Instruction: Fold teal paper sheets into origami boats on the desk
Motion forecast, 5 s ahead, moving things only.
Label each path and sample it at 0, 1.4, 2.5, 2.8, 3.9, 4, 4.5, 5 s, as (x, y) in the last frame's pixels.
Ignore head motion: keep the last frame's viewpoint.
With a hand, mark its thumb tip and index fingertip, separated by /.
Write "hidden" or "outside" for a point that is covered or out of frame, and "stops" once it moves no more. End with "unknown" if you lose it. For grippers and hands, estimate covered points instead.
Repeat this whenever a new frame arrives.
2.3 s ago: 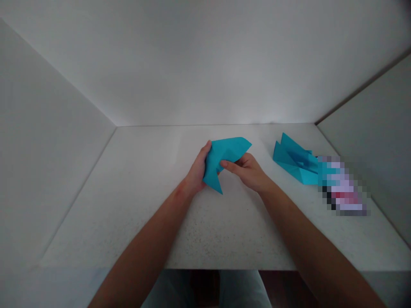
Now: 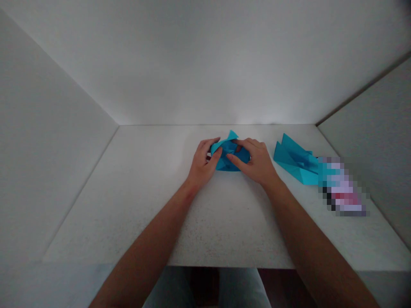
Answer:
teal origami paper sheet: (229, 152) (242, 165) (217, 145) (217, 143) (204, 145) (210, 139) (218, 153) (226, 150)
left hand: (223, 148)/(222, 140) (218, 146)/(233, 152) (209, 138)/(209, 134) (205, 135)/(209, 136) (176, 131)/(180, 140) (178, 130)/(182, 140) (206, 137)/(198, 145) (202, 135)/(196, 145)
right hand: (227, 155)/(229, 143) (256, 138)/(258, 148) (243, 159)/(220, 145) (218, 163)/(214, 146) (231, 157)/(228, 136) (238, 146)/(238, 133) (216, 170)/(226, 136) (245, 143)/(243, 136)

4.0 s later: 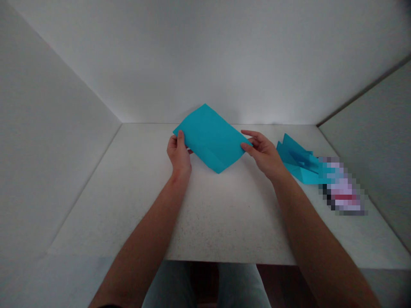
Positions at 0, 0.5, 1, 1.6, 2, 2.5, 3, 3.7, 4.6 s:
teal origami paper sheet: (211, 138) (219, 151) (227, 149) (202, 163) (199, 172) (199, 172) (199, 172) (199, 172) (136, 182)
teal origami paper sheet: (296, 166) (296, 166) (296, 166) (296, 166) (296, 166) (296, 166) (296, 166) (296, 166) (282, 167)
left hand: (181, 128)/(184, 139) (208, 135)/(200, 144) (204, 134)/(198, 143) (163, 156)/(153, 157) (207, 187)/(194, 166) (203, 189)/(180, 167) (201, 193)/(168, 170) (199, 214)/(167, 186) (144, 212)/(112, 205)
right hand: (240, 145)/(239, 132) (217, 168)/(228, 135) (246, 141)/(245, 135) (245, 142)/(248, 129) (203, 178)/(193, 162) (196, 164)/(194, 146) (209, 158)/(207, 140) (239, 155)/(240, 136) (300, 174)/(294, 171)

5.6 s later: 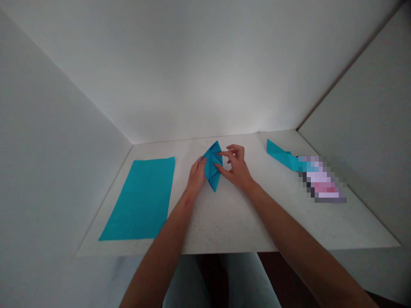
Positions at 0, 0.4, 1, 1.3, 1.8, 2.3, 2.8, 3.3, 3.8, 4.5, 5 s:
teal origami paper sheet: (213, 165) (219, 166) (214, 156) (214, 160) (226, 158) (222, 157) (221, 160) (220, 169) (217, 173) (218, 169) (229, 159)
left hand: (204, 157)/(210, 156) (216, 162)/(215, 150) (207, 157)/(204, 145) (203, 155)/(204, 149) (214, 163)/(214, 155) (211, 162)/(208, 151) (208, 157)/(210, 161) (207, 163)/(211, 160) (208, 161)/(210, 155) (200, 152)/(199, 157) (214, 159)/(198, 154)
right hand: (217, 164)/(217, 155) (220, 157)/(225, 160) (228, 157)/(230, 164) (230, 160)/(233, 167) (245, 147)/(243, 155) (219, 162)/(222, 154) (225, 154)/(225, 153) (223, 162)/(222, 163) (220, 165)/(218, 165) (225, 157)/(224, 158) (231, 149)/(233, 150)

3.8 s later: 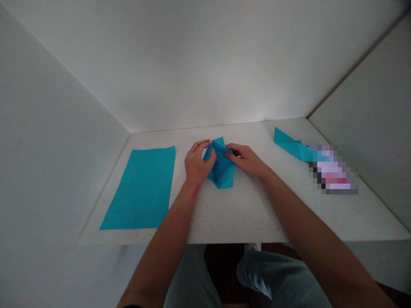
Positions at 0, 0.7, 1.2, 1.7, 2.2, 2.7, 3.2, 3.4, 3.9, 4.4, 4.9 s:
teal origami paper sheet: (221, 163) (221, 158) (234, 148) (225, 152) (225, 148) (231, 160) (219, 150) (220, 153) (225, 149) (230, 148) (227, 146)
left hand: (212, 149)/(214, 144) (203, 141)/(201, 145) (218, 148)/(201, 143) (212, 153)/(209, 149) (206, 140)/(204, 143) (221, 148)/(217, 145) (205, 140)/(211, 140) (206, 142)/(214, 143) (193, 141)/(193, 142) (197, 143)/(186, 136) (199, 158)/(192, 141)
right hand: (224, 154)/(222, 154) (229, 146)/(228, 147) (236, 137)/(238, 139) (234, 140)/(236, 144) (240, 134)/(238, 132) (227, 143)/(230, 140) (244, 135)/(220, 140) (237, 137)/(225, 133) (251, 136)/(256, 122) (255, 136)/(259, 127) (259, 146)/(254, 133)

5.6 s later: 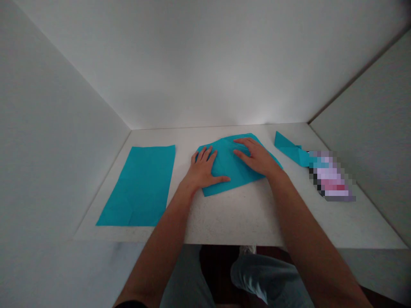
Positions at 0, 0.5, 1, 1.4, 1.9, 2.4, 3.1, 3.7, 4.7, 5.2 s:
teal origami paper sheet: (234, 163) (235, 170) (239, 169) (232, 181) stops
left hand: (228, 179)/(220, 152) (208, 154)/(203, 154) (218, 155)/(217, 148) (233, 196)/(220, 167) (233, 205)/(216, 168) (228, 197)/(213, 167) (229, 200)/(211, 168) (229, 201)/(212, 167) (230, 202)/(211, 167) (224, 236)/(224, 203)
right hand: (235, 151)/(232, 141) (228, 165)/(224, 152) (227, 161)/(225, 147) (227, 176)/(228, 159) (224, 167)/(225, 151) (243, 170)/(240, 154) (243, 153)/(233, 141) (228, 146)/(229, 160) (247, 180)/(256, 190) outside

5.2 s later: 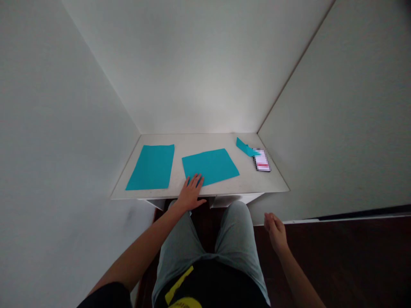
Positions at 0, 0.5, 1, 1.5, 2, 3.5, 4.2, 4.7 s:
teal origami paper sheet: (210, 167) (178, 170) (157, 172) (162, 162) (165, 166) stops
teal origami paper sheet: (247, 150) (247, 150) (247, 150) (247, 150) (247, 150) (213, 175) stops
left hand: (205, 198)/(206, 179) (160, 166)/(157, 166) (141, 177)/(132, 172) (169, 164)/(162, 155) (171, 164)/(162, 158) (171, 167)/(162, 159) (208, 175)/(208, 168) (209, 176)/(211, 170)
right hand: (267, 214)/(271, 228) (259, 259)/(263, 269) (255, 261)/(262, 272) unknown

